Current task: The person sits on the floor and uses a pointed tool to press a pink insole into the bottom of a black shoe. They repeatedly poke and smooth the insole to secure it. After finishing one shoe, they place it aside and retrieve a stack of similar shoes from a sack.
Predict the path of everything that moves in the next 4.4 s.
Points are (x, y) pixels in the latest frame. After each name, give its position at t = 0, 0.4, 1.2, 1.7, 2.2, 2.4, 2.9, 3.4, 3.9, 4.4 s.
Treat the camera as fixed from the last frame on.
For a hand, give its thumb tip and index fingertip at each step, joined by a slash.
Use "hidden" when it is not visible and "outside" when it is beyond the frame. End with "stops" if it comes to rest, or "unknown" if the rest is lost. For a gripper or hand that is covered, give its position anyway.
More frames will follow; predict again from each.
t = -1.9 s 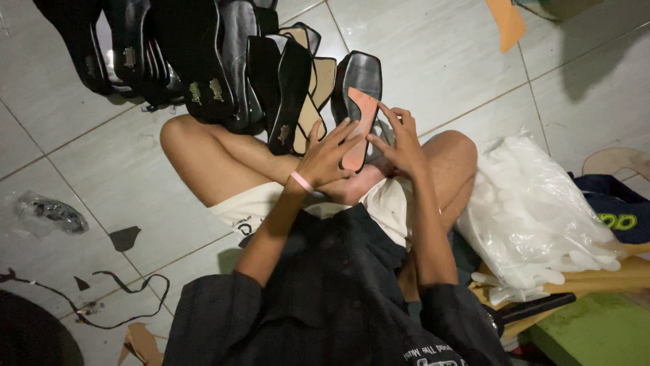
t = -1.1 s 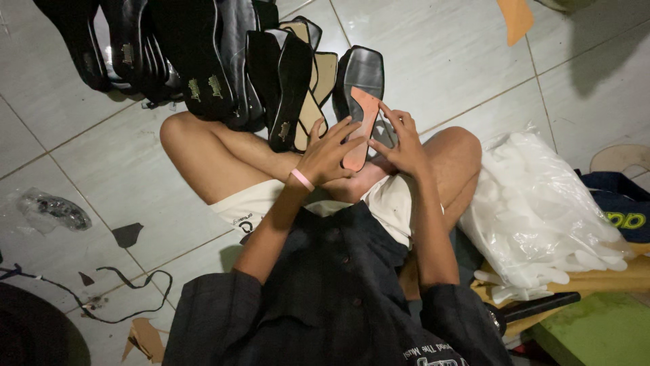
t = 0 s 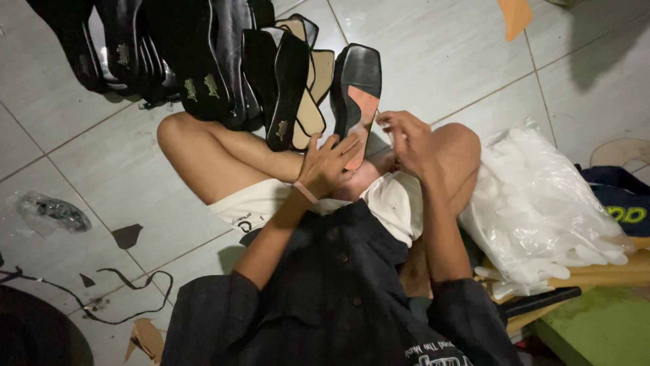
pink insole-shaped template: (361, 124) (359, 123) (361, 119) (274, 98) (352, 119) (350, 125) (359, 125) stops
thin pointed tool: (384, 126) (365, 125) (397, 110) (397, 125) (403, 129) hidden hidden hidden hidden (364, 124)
black insole: (356, 100) (356, 100) (355, 100) (278, 80) (264, 82) stops
left hand: (355, 168)/(360, 141) (351, 172)/(358, 140) (362, 150)/(349, 133) (278, 123)/(272, 115) (356, 148)/(344, 129) (350, 170)/(345, 124) (353, 177)/(360, 138) (354, 176)/(359, 137) (355, 173)/(360, 139) (358, 172)/(361, 137)
right hand: (393, 120)/(383, 121) (370, 125)/(364, 121) (426, 119)/(414, 114) (426, 130)/(415, 126) (428, 118)/(416, 122) (403, 115)/(399, 111) (379, 124)/(382, 105) (368, 129)/(377, 97) (375, 126)/(383, 100) (373, 122)/(365, 121)

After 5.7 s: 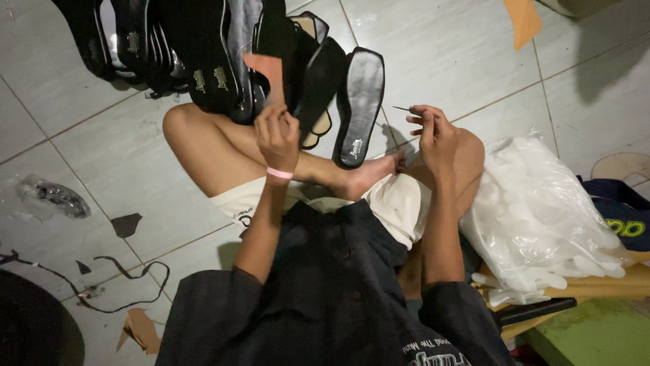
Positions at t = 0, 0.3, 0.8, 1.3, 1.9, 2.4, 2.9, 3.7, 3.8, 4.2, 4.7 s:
pink insole-shaped template: (273, 89) (360, 104) (365, 122) (366, 125) (365, 126) (365, 127) (363, 125) (351, 115) (326, 103) (331, 98) (367, 125)
thin pointed tool: (402, 109) (404, 107) (395, 118) hidden hidden hidden (368, 126) (399, 106) (399, 112) (393, 116) hidden
black insole: (316, 89) (284, 83) (284, 83) (284, 83) (284, 83) (284, 83) (284, 83) (284, 83) (284, 83) hidden hidden
black insole: (360, 107) (360, 107) (360, 107) (360, 107) (360, 107) (360, 107) (360, 107) (347, 103) (315, 87) (294, 88) (294, 88)
left hand: (285, 117)/(282, 109) (345, 136)/(348, 117) (357, 168)/(358, 135) (355, 173)/(366, 138) (354, 174)/(367, 140) (353, 172)/(365, 144) (355, 170)/(363, 145) (350, 144)/(345, 134) (323, 135)/(320, 125) (336, 134)/(333, 124) (356, 168)/(356, 128)
right hand: (428, 112)/(418, 108) (430, 110)/(419, 109) (406, 106)/(398, 110) (374, 128)/(383, 97) (373, 130)/(381, 96) (409, 104)/(399, 105) (372, 124)/(367, 122) (431, 108)/(418, 107) (431, 113)/(417, 111) (424, 117)/(412, 115) (386, 113)/(394, 100)

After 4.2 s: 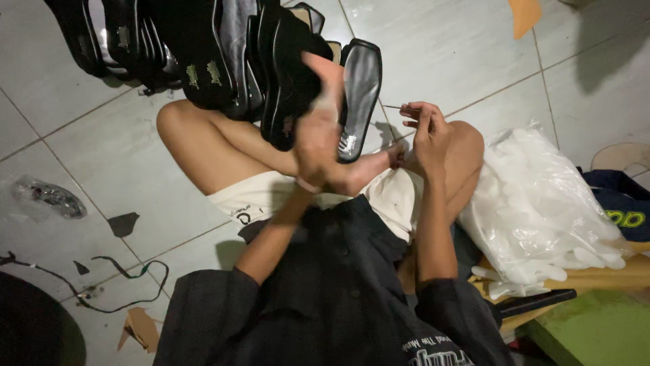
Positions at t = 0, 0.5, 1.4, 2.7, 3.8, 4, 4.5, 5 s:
pink insole-shaped template: (329, 89) (366, 116) (361, 119) (360, 119) (359, 116) (359, 116) (351, 111) (268, 85)
thin pointed tool: (393, 107) hidden hidden hidden (359, 117) (357, 115) (364, 85) (394, 107)
black insole: (359, 100) (359, 100) (359, 100) (359, 100) (359, 100) (359, 100) (354, 94) (306, 67)
left hand: (334, 126)/(331, 115) (355, 160)/(355, 120) (350, 167)/(360, 134) (351, 161)/(365, 136) (350, 164)/(362, 136) (349, 161)/(361, 136) (359, 142)/(351, 125) (284, 116)/(282, 109)
right hand: (425, 107)/(412, 105) (385, 104)/(394, 90) (371, 113)/(376, 87) (379, 102)/(381, 84) (367, 116)/(361, 112) (365, 111)/(358, 109) (387, 86)/(377, 83) (423, 106)/(412, 105)

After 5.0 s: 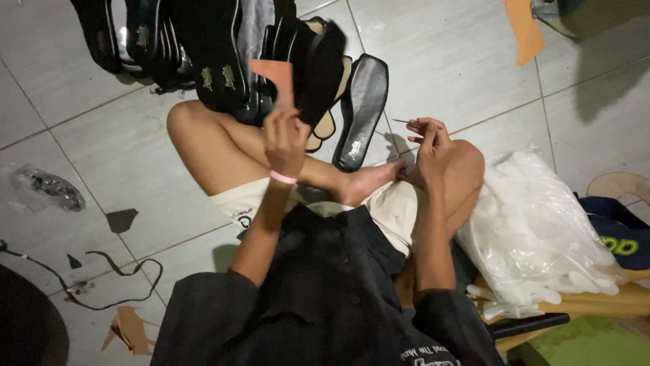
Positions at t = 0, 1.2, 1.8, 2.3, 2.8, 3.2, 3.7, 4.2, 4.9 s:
pink insole-shaped template: (282, 91) (366, 130) (366, 133) (367, 132) (365, 130) (368, 126) (284, 84) (355, 114) (370, 125)
thin pointed tool: (402, 121) hidden hidden (387, 132) (370, 128) (367, 99) (401, 116) (398, 127) hidden
black insole: (320, 76) (301, 83) (301, 83) (301, 83) (301, 83) (301, 83) hidden hidden hidden
black insole: (362, 112) (362, 112) (362, 112) (362, 112) (362, 112) (362, 112) (297, 75) (303, 80) (303, 80)
black insole: hidden hidden hidden hidden hidden hidden (347, 108) (358, 107) (367, 114)
left hand: (296, 122)/(295, 115) (355, 179)/(366, 146) (354, 179)/(367, 155) (354, 177)/(368, 156) (355, 178)/(368, 155) (367, 163)/(364, 143) (287, 120)/(270, 103) (359, 146)/(338, 118) (364, 173)/(360, 125)
right hand: (431, 122)/(420, 120) (373, 135)/(383, 101) (372, 136)/(383, 103) (400, 119)/(392, 121) (378, 129)/(372, 125) (383, 103)/(375, 95) (423, 121)/(413, 117) (408, 109)/(398, 115) (374, 132)/(382, 110)

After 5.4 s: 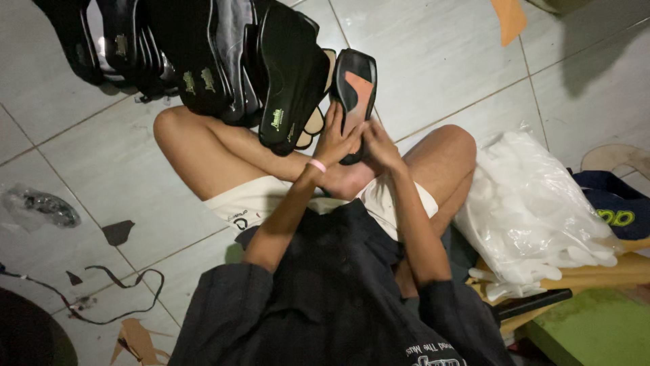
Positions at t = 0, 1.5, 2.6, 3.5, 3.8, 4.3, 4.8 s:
pink insole-shaped template: (357, 107) (354, 122) (354, 122) (348, 105) (338, 103) (353, 117) (352, 123)
thin pointed tool: hidden hidden (359, 111) (355, 84) (382, 103) (391, 113) hidden
black insole: (353, 104) (351, 100) (351, 100) (349, 92) (348, 94) (284, 75) (284, 75)
left hand: (369, 120)/(340, 87) (342, 166)/(356, 133) (347, 165)/(357, 144) (352, 135)/(349, 113) (326, 130)/(326, 111) (350, 141)/(343, 129) (339, 164)/(354, 134)
right hand: (355, 118)/(356, 111) (358, 121)/(370, 88) (370, 110)/(363, 106) (372, 86)/(362, 81) (408, 102)/(398, 100) (404, 95)/(395, 100) (359, 119)/(366, 92)

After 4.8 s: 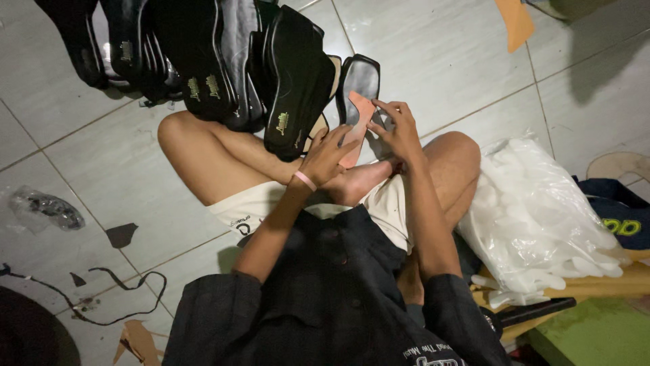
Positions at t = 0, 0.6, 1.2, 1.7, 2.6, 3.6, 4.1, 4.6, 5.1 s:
pink insole-shaped template: (359, 128) (359, 127) (359, 126) (359, 123) (345, 111) (357, 128) (358, 126) (357, 123) (351, 115)
thin pointed tool: hidden hidden (364, 122) (363, 102) hidden hidden (362, 124) (361, 103) (404, 108)
left hand: (345, 169)/(361, 139) (346, 172)/(362, 150) (350, 167)/(359, 152) (355, 164)/(357, 151) (326, 138)/(322, 130) (348, 171)/(362, 154) (351, 163)/(360, 153) (350, 161)/(358, 152) (346, 143)/(335, 122)
right hand: (366, 124)/(373, 98) (365, 126)/(372, 98) (373, 122)/(365, 118) (369, 109)/(362, 104) (407, 101)/(399, 107) (362, 126)/(371, 96) (365, 122)/(361, 119) (366, 109)/(363, 105) (435, 111)/(423, 108)

